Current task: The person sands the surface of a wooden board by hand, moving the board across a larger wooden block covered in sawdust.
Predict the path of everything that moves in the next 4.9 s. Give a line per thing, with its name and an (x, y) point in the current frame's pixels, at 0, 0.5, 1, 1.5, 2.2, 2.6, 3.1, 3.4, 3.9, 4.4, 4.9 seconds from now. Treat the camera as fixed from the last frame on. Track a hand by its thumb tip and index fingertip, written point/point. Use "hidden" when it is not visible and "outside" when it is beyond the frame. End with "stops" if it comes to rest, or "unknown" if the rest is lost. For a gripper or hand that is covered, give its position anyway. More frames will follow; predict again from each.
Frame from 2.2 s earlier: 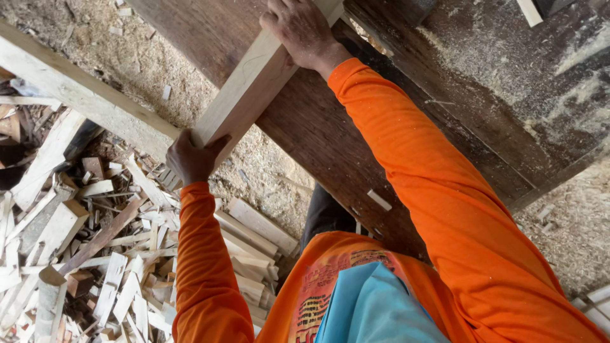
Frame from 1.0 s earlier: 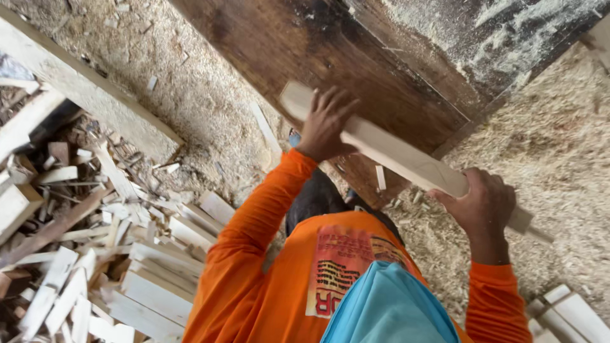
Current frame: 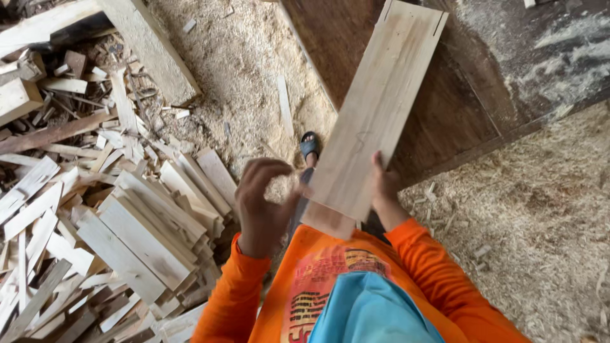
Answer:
pale wooden board with tenon ends: (376, 116) (335, 122) (342, 58) (342, 13) outside outside outside outside outside (341, 80) (345, 78)
left hand: (301, 193)/(282, 177) (261, 187)/(259, 187) (251, 107)/(246, 106) (248, 54)/(246, 60) (229, 25)/(226, 36) (218, 5)/(215, 17) outside outside (187, 7)/(195, 24) (210, 107)/(204, 109) (222, 109)/(226, 119)
right hand: (375, 149)/(370, 159) (314, 181)/(315, 186) (374, 81)/(382, 24) (374, 36)/outside (355, 2)/outside outside outside outside outside (370, 64)/(367, 44) (383, 105)/(389, 44)

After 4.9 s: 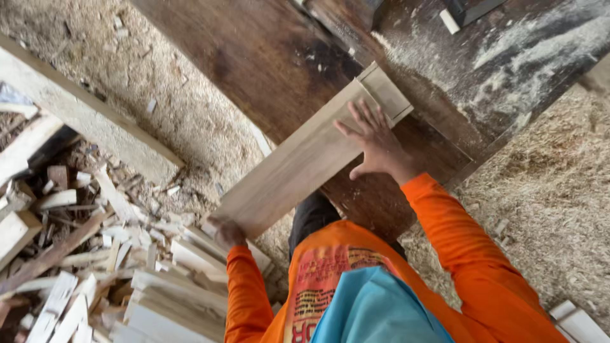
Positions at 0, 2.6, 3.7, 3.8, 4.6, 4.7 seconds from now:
pale wooden board with tenon ends: (310, 154) (181, 28) (326, 175) stops
left hand: (208, 219)/(215, 219) (129, 80)/(134, 88) (281, 245)/(249, 212) (281, 216)/(259, 206) stops
right hand: (353, 176)/(338, 122) (223, 12)/(230, 1) (330, 191)/(336, 156) (339, 193)/(347, 157) (303, 150)/(285, 110) (345, 192)/(320, 133)

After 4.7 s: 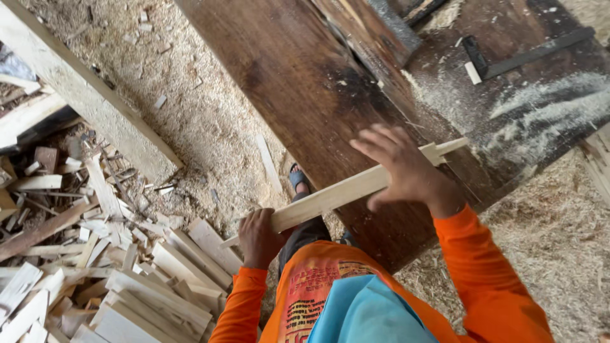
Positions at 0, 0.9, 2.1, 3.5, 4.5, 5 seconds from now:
pale wooden board with tenon ends: (348, 191) (293, 89) (282, 77) (300, 109) (279, 73) (271, 69)
left hand: (296, 224)/(274, 214) (249, 133)/(225, 131) (243, 127)/(217, 130) (263, 152)/(237, 144) (241, 115)/(214, 112) (236, 105)/(209, 102)
right hand: (368, 211)/(353, 152) (319, 82)/(319, 51) (310, 51)/(303, 33) (327, 90)/(319, 74) (301, 68)/(297, 38) (293, 59)/(287, 25)

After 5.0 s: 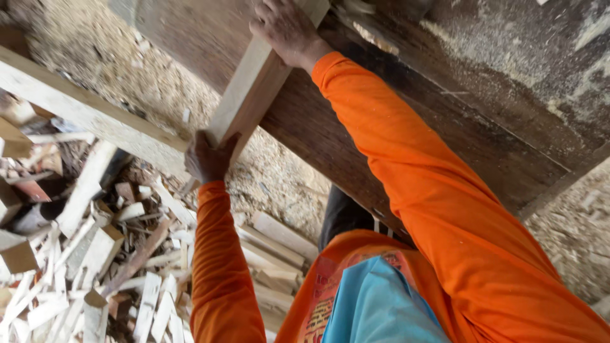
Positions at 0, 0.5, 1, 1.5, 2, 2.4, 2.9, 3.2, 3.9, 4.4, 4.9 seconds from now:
pale wooden board with tenon ends: (259, 81) (341, 148) (495, 289) (501, 300) (380, 318) (420, 337) outside outside hidden hidden hidden
pale wooden board with slotted ends: hidden hidden hidden hidden outside outside outside outside outside outside (472, 342)
left hand: (239, 132)/(211, 140) (303, 187)/(279, 186) (434, 267)/(444, 239) (442, 117)/(434, 91) (442, 91)/(445, 91) (492, 251)/(497, 253) (479, 286)/(488, 274) (486, 306)/(488, 289) (522, 284)/(518, 266) (485, 316)/(501, 287) (482, 334)/(506, 315)
right hand: (279, 57)/(257, 24) (371, 129)/(369, 120) (517, 318)/(537, 295) (455, 321)/(471, 317) (374, 327)/(370, 329) (382, 330)/(369, 327) outside outside outside outside (464, 326)/(454, 334)

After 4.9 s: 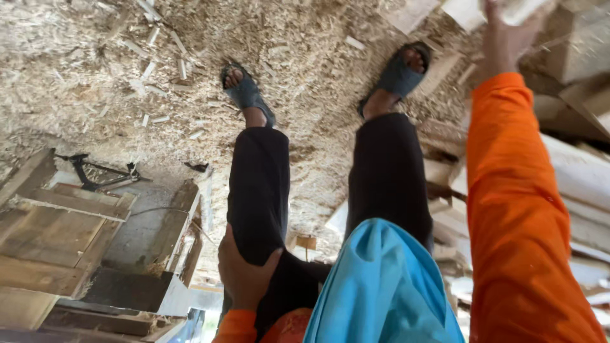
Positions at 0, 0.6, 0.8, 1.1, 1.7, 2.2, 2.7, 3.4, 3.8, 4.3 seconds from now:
pale wooden board with slotted ends: (524, 8) outside outside outside outside outside outside outside (145, 341) (145, 341)
left hand: (278, 250)/(228, 225) (293, 251)/(247, 222) (298, 270)/(253, 247) outside/(373, 341) outside outside outside outside/(220, 339) outside/(243, 337) outside
right hand: (492, 4)/(538, 7) (601, 69)/(595, 69) outside outside/(394, 323) outside outside outside outside (98, 338)/(106, 324) outside

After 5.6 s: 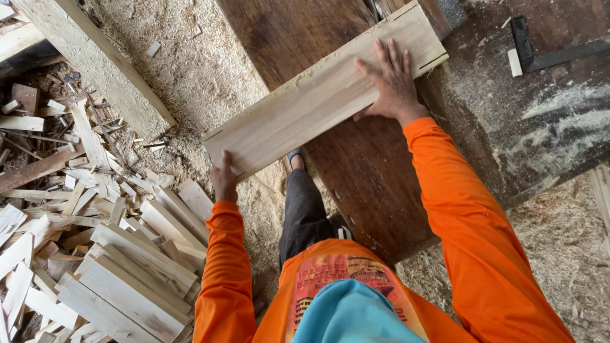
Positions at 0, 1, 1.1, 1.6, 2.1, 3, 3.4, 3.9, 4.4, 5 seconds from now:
pale wooden board with slotted ends: (324, 93) (295, 47) (294, 43) (272, 23) outside (303, 189) (329, 205) (327, 168) (316, 84) (301, 62)
left hand: (225, 152)/(231, 155) (186, 105)/(192, 115) (185, 101)/(191, 108) (170, 80)/(178, 88) (149, 38)/(161, 49) (215, 238)/(230, 242) (213, 250)/(199, 245) (231, 207)/(235, 205) (218, 138)/(219, 137) (203, 117)/(206, 119)
right hand: (358, 122)/(358, 56) (327, 69)/(322, 3) (325, 65)/outside (311, 39)/outside outside (319, 192)/(318, 170) (350, 222)/(361, 188) (356, 191)/(364, 141) (348, 107)/(350, 40) (337, 86)/(336, 17)

